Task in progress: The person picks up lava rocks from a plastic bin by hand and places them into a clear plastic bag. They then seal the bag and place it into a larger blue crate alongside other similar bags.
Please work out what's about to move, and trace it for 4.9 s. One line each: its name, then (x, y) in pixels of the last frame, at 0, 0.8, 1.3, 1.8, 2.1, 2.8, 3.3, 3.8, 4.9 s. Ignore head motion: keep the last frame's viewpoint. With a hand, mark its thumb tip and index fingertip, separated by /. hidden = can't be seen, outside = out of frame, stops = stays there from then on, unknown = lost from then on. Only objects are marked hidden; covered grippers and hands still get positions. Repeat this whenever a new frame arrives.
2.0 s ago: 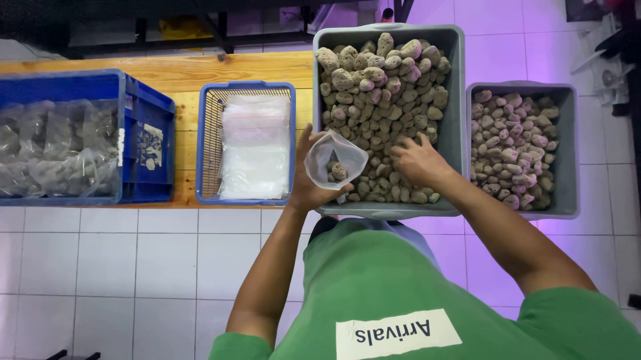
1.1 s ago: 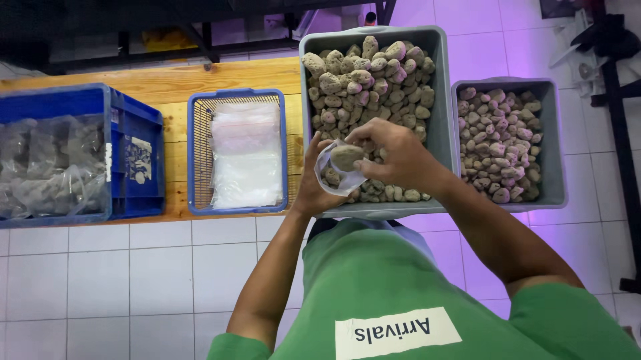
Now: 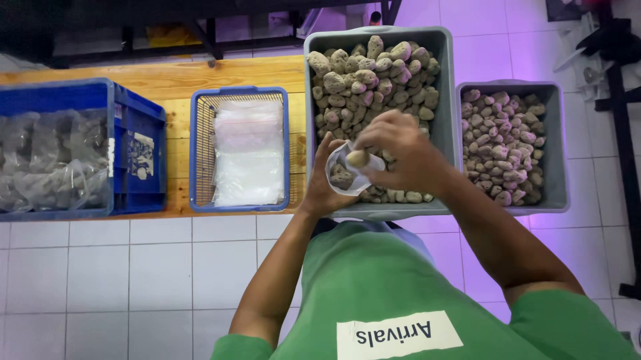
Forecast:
left hand: (366, 196)/(325, 134) (359, 195)/(346, 148) (337, 173)/(341, 169) (344, 179)/(338, 176) (345, 177)/(340, 175) (342, 188)/(341, 171) (333, 171)/(349, 147) (329, 166)/(334, 160) (337, 168)/(331, 173)
right hand: (359, 169)/(356, 151) (366, 149)/(365, 134) (392, 132)/(390, 128) (389, 144)/(389, 128) (369, 152)/(372, 131) (386, 181)/(385, 169) (368, 169)/(359, 154) (382, 152)/(384, 144) (396, 159)/(401, 150)

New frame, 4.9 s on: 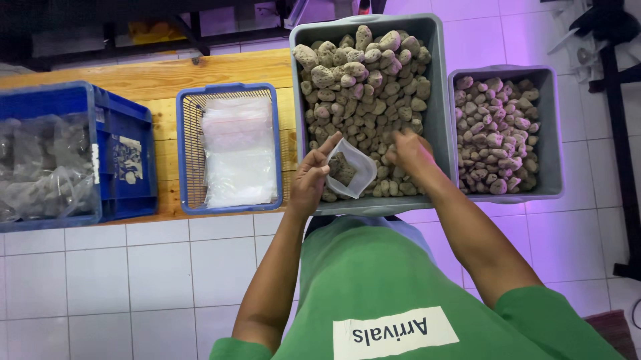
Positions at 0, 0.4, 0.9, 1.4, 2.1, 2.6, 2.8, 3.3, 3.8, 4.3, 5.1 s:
left hand: (328, 166)/(322, 171) (334, 168)/(326, 173) (325, 169)/(318, 173) (328, 166)/(321, 171) (332, 165)/(326, 171) (331, 166)/(325, 171) (330, 169)/(324, 174) (329, 168)/(324, 173) (325, 162)/(321, 166) (368, 181)/(334, 135) (364, 191)/(333, 138)
right hand: (389, 152)/(393, 142) (361, 174)/(359, 157) (376, 136)/(375, 130) (394, 171)/(390, 159) (391, 157)/(393, 142) (381, 145)/(381, 140) (365, 172)/(364, 162) (374, 152)/(376, 137) (367, 144)/(364, 135) (364, 149)/(359, 132) (386, 194)/(374, 173)

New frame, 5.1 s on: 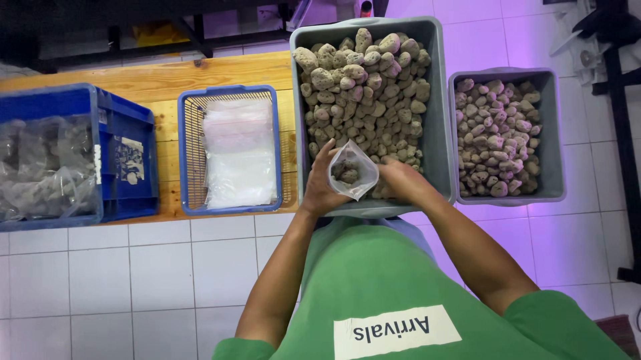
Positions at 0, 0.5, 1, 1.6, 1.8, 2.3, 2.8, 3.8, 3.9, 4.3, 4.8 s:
right hand: (385, 195)/(374, 175) (365, 164)/(359, 141) (389, 163)/(382, 154) (384, 143)/(383, 136) (358, 161)/(351, 151) (372, 167)/(377, 166) (378, 155)/(379, 147) (387, 149)/(382, 140) (387, 150)/(384, 143) (370, 155)/(375, 145) (401, 148)/(404, 143)

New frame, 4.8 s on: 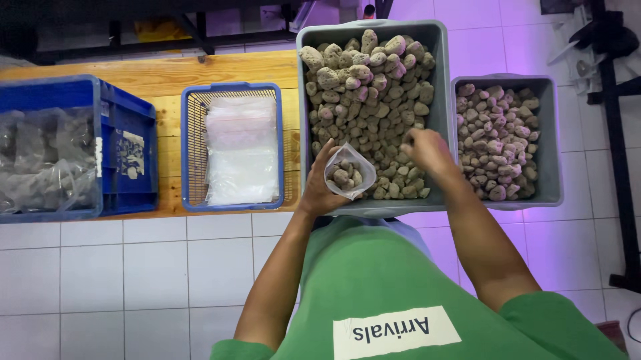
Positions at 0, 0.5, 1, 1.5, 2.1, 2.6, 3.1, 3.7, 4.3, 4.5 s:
right hand: (401, 149)/(405, 144) (406, 149)/(410, 154) (377, 154)/(373, 145) (394, 175)/(390, 171) (390, 160)/(387, 147) (378, 137)/(376, 128) (379, 164)/(371, 152) (358, 172)/(355, 140) (367, 170)/(364, 163) (368, 168)/(364, 161)

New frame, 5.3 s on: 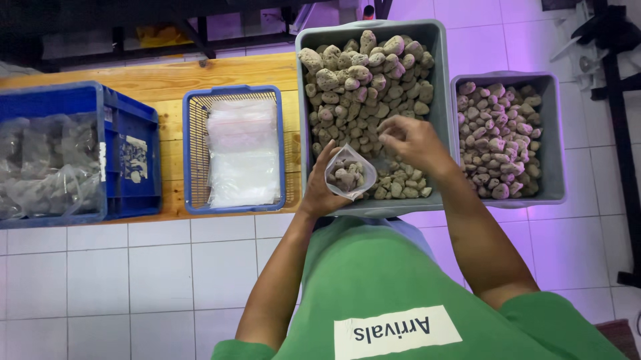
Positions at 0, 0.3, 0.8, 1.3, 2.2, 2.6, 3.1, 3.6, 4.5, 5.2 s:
right hand: (383, 138)/(381, 128) (397, 175)/(398, 165) (400, 166)/(399, 167) (358, 149)/(358, 136) (361, 170)/(361, 162) (368, 158)/(362, 140) (386, 181)/(390, 170) (383, 179)/(380, 167) (395, 158)/(408, 137) (388, 158)/(384, 152)

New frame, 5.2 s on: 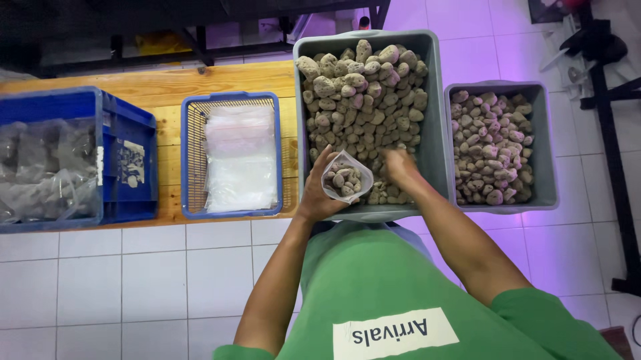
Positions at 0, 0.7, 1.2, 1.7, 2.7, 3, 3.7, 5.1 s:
clear plastic bag: (347, 178) (345, 178) (346, 179) (347, 180) (346, 180) (346, 180) (345, 179) (361, 169)
left hand: (361, 202)/(330, 146) (357, 202)/(328, 146) (360, 202)/(329, 146) (359, 203)/(330, 147) (360, 205)/(329, 148) (360, 204)/(328, 147) (356, 206)/(331, 149) (373, 196)/(356, 146)
right hand: (384, 164)/(380, 157) (380, 153)/(380, 144) (387, 173)/(385, 168) (375, 155)/(374, 142) (390, 167)/(386, 166) (391, 174)/(385, 158) (350, 212)/(349, 197) (388, 160)/(387, 150)

